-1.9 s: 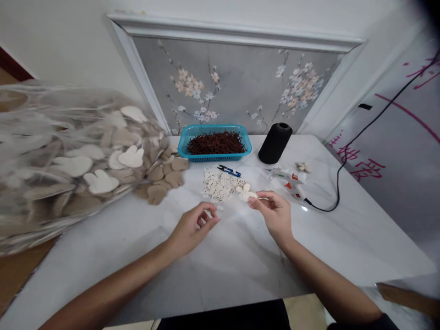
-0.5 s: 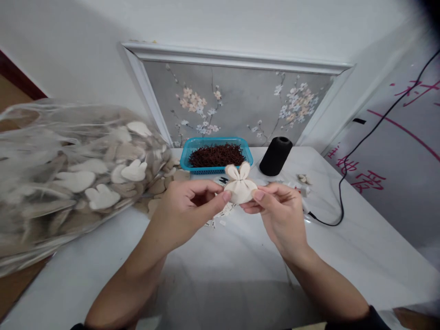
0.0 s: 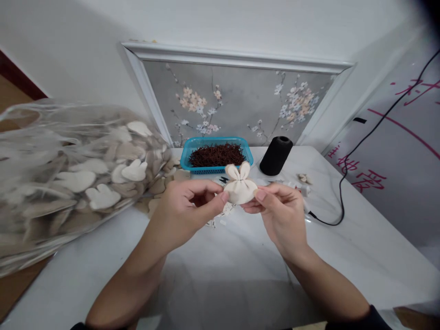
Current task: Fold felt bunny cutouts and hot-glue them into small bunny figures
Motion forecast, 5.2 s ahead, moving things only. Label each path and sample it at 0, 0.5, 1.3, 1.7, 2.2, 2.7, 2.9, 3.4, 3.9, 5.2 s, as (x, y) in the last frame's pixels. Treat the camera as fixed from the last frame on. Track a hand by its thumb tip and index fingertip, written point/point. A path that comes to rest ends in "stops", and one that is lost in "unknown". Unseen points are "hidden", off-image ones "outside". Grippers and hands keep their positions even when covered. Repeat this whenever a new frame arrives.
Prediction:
folded cream and tan felt bunny: (240, 185) (237, 174) (242, 174) (241, 175) (241, 174) (243, 173) (244, 172) (245, 170) (247, 169) (268, 223)
left hand: (229, 195)/(224, 205) (234, 198)/(229, 195) (237, 200)/(238, 195) (235, 200)/(236, 197) (236, 195)/(232, 196) (233, 193)/(231, 199) (233, 192)/(232, 190) (233, 192)/(232, 182) (234, 190)/(238, 179) (240, 229)/(228, 221)
right hand: (255, 191)/(255, 196) (234, 202)/(236, 186) (247, 188)/(242, 187) (248, 186)/(242, 187) (248, 184)/(243, 186) (248, 182)/(244, 186) (249, 182)/(244, 185) (251, 180)/(247, 184) (252, 180)/(247, 183) (274, 228)/(271, 224)

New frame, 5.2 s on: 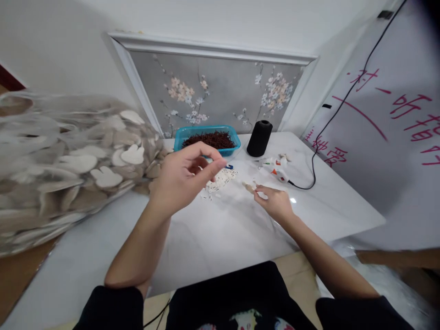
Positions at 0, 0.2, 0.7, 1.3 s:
folded cream and tan felt bunny: (253, 191) (248, 203) (248, 229) (250, 208)
left hand: (225, 163)/(217, 165) (237, 198)/(229, 194) (214, 232)/(213, 227) (219, 236)/(204, 252)
right hand: (257, 193)/(255, 192) (257, 212)/(252, 211) (263, 238)/(261, 246) (257, 207)/(258, 205)

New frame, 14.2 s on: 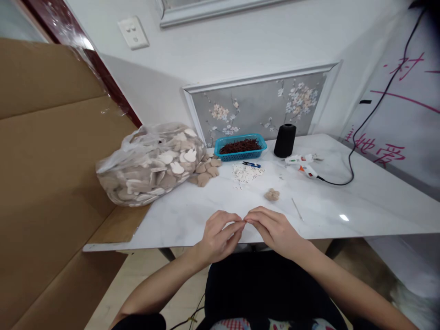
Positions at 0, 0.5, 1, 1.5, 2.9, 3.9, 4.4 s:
left hand: (238, 229)/(245, 223) (238, 229)/(245, 224) (239, 224)/(241, 214) (244, 219)/(245, 212) (232, 248)/(227, 246) (262, 248)/(265, 243) (286, 231)/(274, 231)
right hand: (252, 222)/(244, 222) (249, 217)/(246, 221) (253, 211)/(249, 215) (248, 210)/(242, 214) (249, 258)/(244, 261) (266, 244)/(263, 226) (282, 232)/(277, 223)

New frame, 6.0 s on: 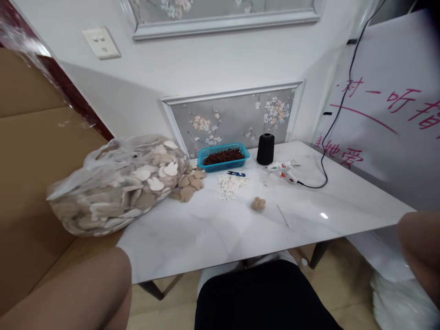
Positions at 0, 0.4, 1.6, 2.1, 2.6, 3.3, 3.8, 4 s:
folded cream and tan felt bunny: (258, 204) (258, 204) (258, 204) (258, 204) (258, 204) (245, 191) (237, 182) (237, 182)

